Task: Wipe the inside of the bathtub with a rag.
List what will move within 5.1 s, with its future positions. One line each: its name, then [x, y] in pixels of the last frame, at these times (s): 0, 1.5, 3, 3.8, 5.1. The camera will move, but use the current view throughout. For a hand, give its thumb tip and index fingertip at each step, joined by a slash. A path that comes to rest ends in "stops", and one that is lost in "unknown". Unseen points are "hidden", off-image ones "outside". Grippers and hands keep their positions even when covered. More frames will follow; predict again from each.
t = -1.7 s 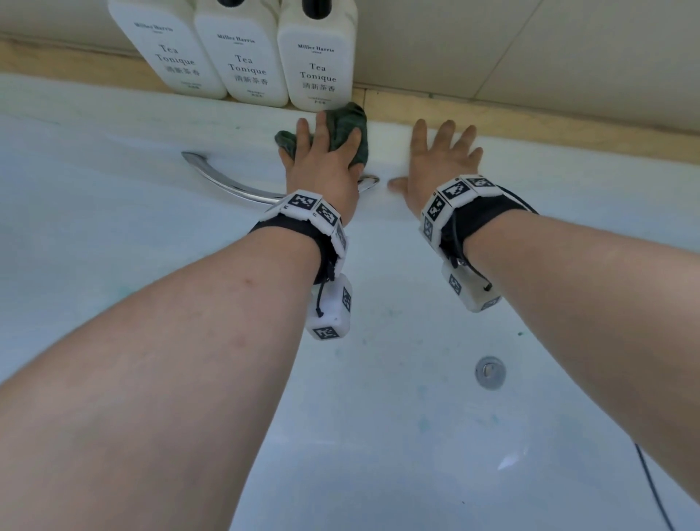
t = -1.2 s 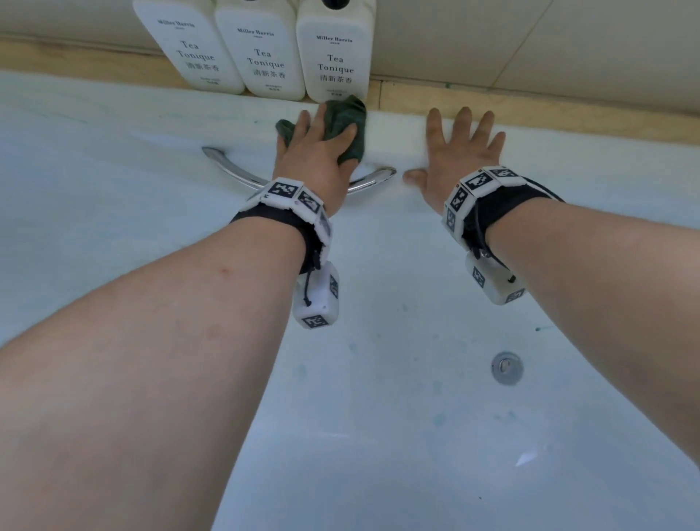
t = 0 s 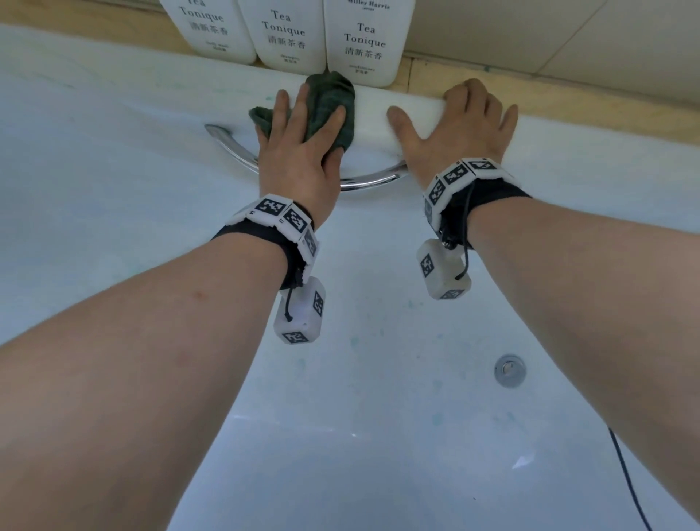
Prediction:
dark green rag: [319, 109] [342, 102] [254, 86] [264, 88] [232, 82]
left hand: [332, 148]/[335, 114] [361, 138]/[363, 101] [276, 115]/[270, 83] [283, 124]/[283, 96] [254, 119]/[252, 90]
right hand: [398, 112]/[452, 93] [424, 108]/[450, 104] [427, 100]/[453, 97] [364, 93]/[404, 92] [305, 127]/[372, 94]

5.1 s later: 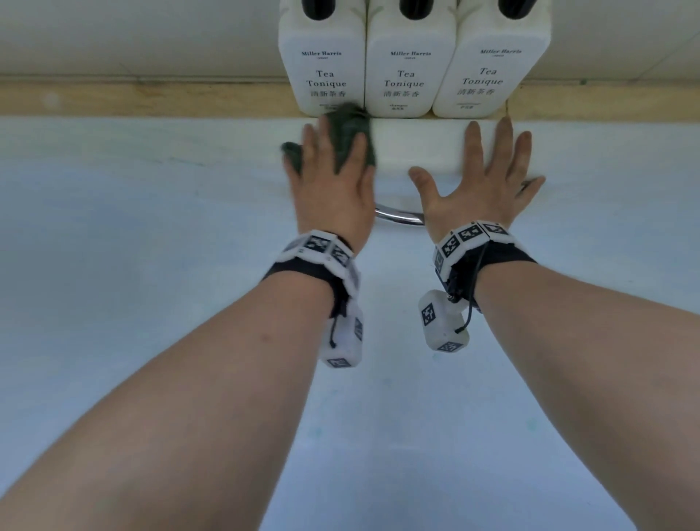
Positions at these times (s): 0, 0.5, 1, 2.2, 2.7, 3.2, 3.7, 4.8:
dark green rag: [341, 136] [239, 136] [233, 138] [151, 140] [251, 136] [95, 138] [176, 135] [132, 136]
left hand: [366, 167]/[355, 138] [265, 164]/[252, 135] [266, 160]/[251, 131] [184, 165]/[172, 133] [269, 170]/[269, 133] [127, 161]/[112, 129] [232, 168]/[195, 126] [183, 169]/[152, 123]
right hand: [417, 167]/[475, 125] [416, 168]/[476, 124] [416, 168]/[473, 124] [292, 175]/[360, 117] [293, 175]/[360, 120] [288, 175]/[360, 119] [292, 174]/[360, 119] [203, 140]/[234, 111]

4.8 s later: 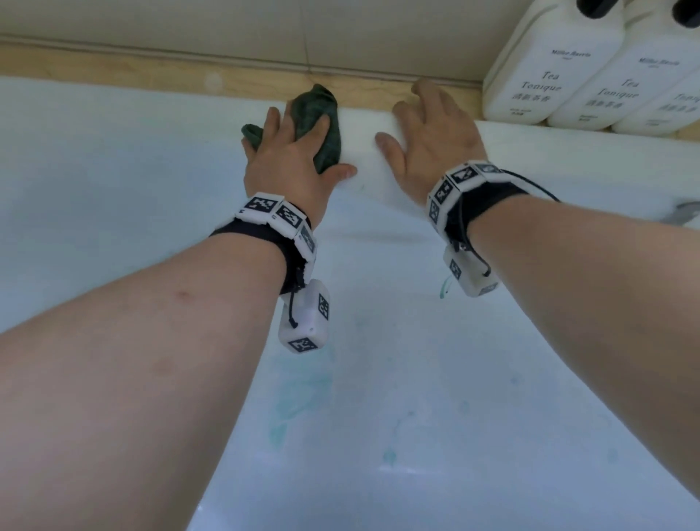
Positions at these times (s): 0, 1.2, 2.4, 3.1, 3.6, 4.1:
dark green rag: [306, 124] [191, 122] [170, 108] [254, 106] [115, 115] [324, 156]
left hand: [354, 162]/[322, 113] [207, 152]/[200, 111] [189, 125]/[182, 94] [272, 134]/[268, 101] [148, 131]/[127, 106] [350, 185]/[336, 143]
right hand: [383, 133]/[405, 109] [392, 129]/[416, 115] stops

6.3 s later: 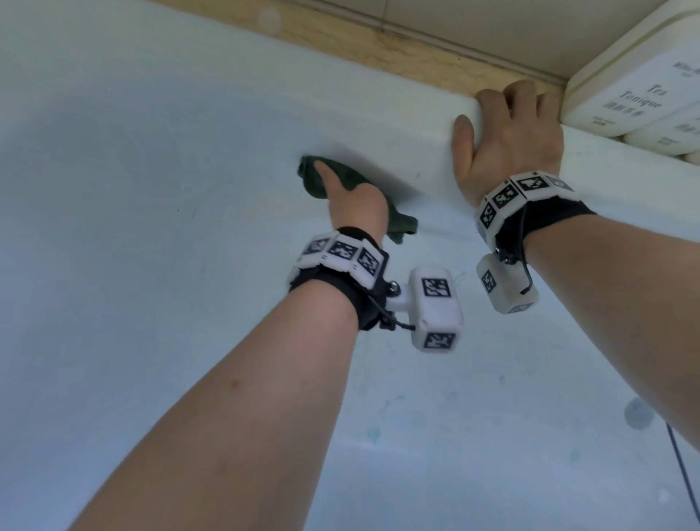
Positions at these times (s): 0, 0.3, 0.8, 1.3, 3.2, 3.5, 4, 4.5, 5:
dark green rag: [348, 186] [349, 143] [359, 150] [371, 171] [268, 316] [228, 406] outside outside hidden
left hand: [360, 192]/[322, 168] [381, 196]/[359, 121] [364, 218]/[370, 138] [370, 233]/[382, 159] [280, 328]/[251, 276] [234, 410]/[160, 364] outside/[212, 522] outside unknown

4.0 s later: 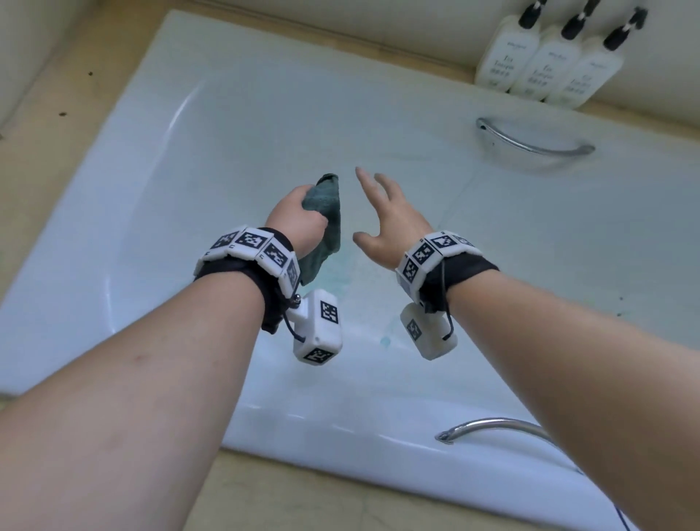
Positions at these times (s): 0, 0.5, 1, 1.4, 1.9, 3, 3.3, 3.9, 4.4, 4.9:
dark green rag: [323, 221] [396, 254] [505, 231] [561, 298] [420, 303] [282, 262] [299, 267] [348, 272] [361, 260] [310, 274]
left hand: [319, 213]/[318, 184] [394, 242]/[394, 206] [495, 220]/[471, 195] [557, 279]/[548, 244] [406, 309]/[411, 278] [230, 238]/[232, 222] [236, 247]/[238, 231] [274, 280]/[277, 266] [282, 289]/[286, 272] [280, 291]/[284, 277]
right hand: [359, 232]/[358, 165] [389, 282]/[411, 222] [522, 241]/[548, 203] [592, 293]/[607, 253] [438, 291]/[437, 265] [293, 258]/[308, 244] [308, 264]/[319, 252] [358, 272]/[367, 258] [346, 271]/[364, 255] [302, 283]/[300, 273]

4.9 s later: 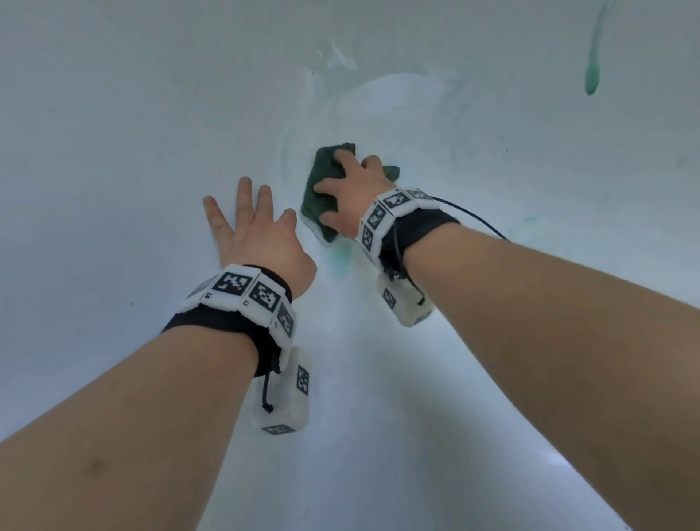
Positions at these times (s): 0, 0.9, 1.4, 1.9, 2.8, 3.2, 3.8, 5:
dark green rag: [337, 186] [400, 251] [416, 86] [370, 191] [374, 232] [411, 184] [446, 194] hidden
left hand: [293, 249]/[289, 210] [285, 254]/[281, 217] [263, 205]/[260, 160] [272, 213]/[267, 191] [277, 239]/[256, 193] [297, 261]/[265, 240] [285, 265]/[269, 228] [290, 252]/[270, 213]
right hand: [328, 211]/[316, 187] [393, 270]/[377, 256] [391, 123]/[412, 65] [374, 229]/[347, 207] [382, 269]/[351, 245] [396, 225]/[390, 181] [434, 222]/[436, 176] unknown

